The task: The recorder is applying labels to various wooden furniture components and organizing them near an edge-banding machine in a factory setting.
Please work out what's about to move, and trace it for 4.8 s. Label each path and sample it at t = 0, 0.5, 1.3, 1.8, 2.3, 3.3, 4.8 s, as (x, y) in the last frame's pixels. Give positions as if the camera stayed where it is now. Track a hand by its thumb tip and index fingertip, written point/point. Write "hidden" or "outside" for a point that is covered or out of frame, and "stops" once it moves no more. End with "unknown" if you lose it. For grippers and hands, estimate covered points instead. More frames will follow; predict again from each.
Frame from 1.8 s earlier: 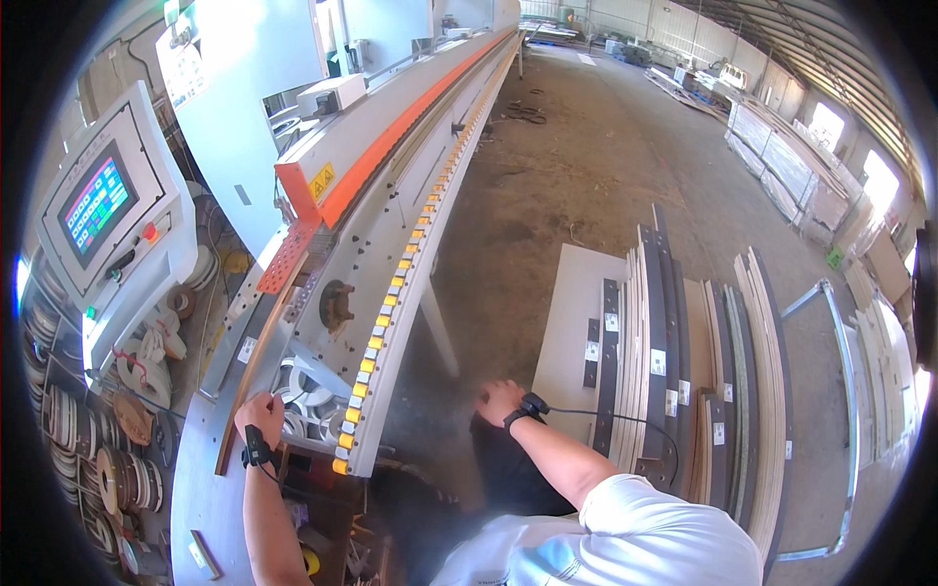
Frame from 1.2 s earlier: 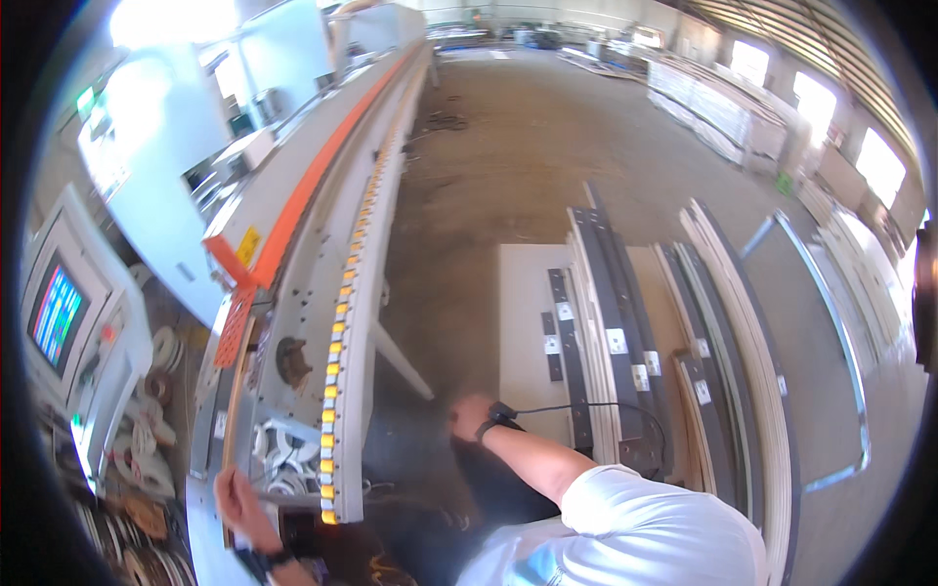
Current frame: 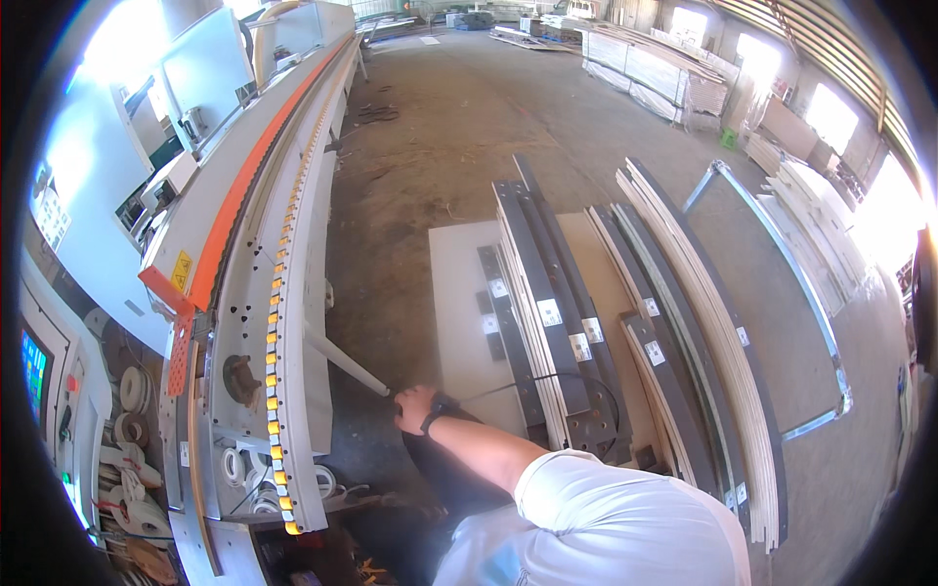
left hand: outside/(284, 558) outside/(295, 566) outside outside outside outside/(696, 558) outside/(695, 579)

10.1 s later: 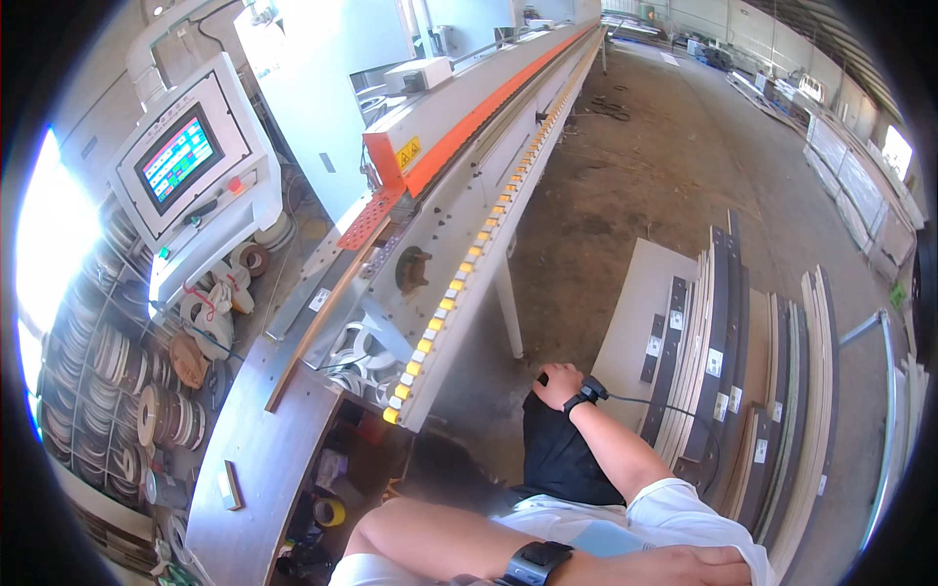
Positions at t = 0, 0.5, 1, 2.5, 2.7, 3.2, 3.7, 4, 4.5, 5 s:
long narrow wooden strip: (324, 311) (324, 311) (324, 311) (330, 302) (337, 295) (353, 269) (359, 259) (359, 258) (359, 258) hidden
left hand: outside outside outside (315, 346)/(315, 330) (310, 336)/(311, 325) (330, 305)/(327, 300) (346, 289)/(338, 287) (331, 328)/(323, 336) (325, 332)/(318, 343) (320, 327)/(313, 338)

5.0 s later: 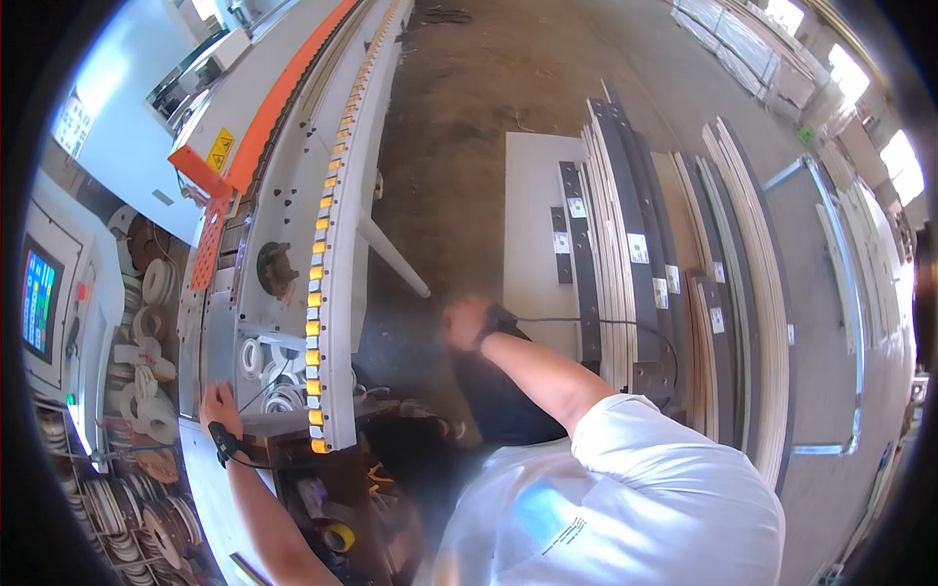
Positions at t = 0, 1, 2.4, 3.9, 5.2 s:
left hand: (221, 377)/(222, 390) (220, 379)/(221, 391) (219, 383)/(211, 381) (214, 383)/(206, 379) (221, 383)/(220, 382)

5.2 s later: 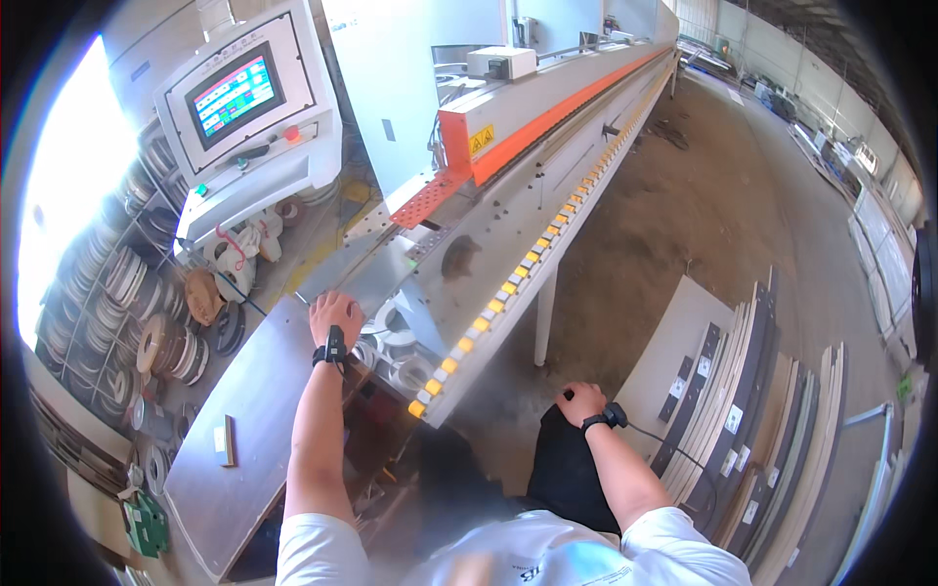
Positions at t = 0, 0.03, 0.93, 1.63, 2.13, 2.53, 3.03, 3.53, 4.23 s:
left hand: (350, 302)/(348, 300) (351, 301)/(349, 300) (353, 300)/(348, 296) (356, 298)/(354, 295) (358, 297)/(356, 292) (358, 296)/(352, 286) (357, 296)/(353, 286) (358, 293)/(350, 281) (354, 306)/(342, 287)

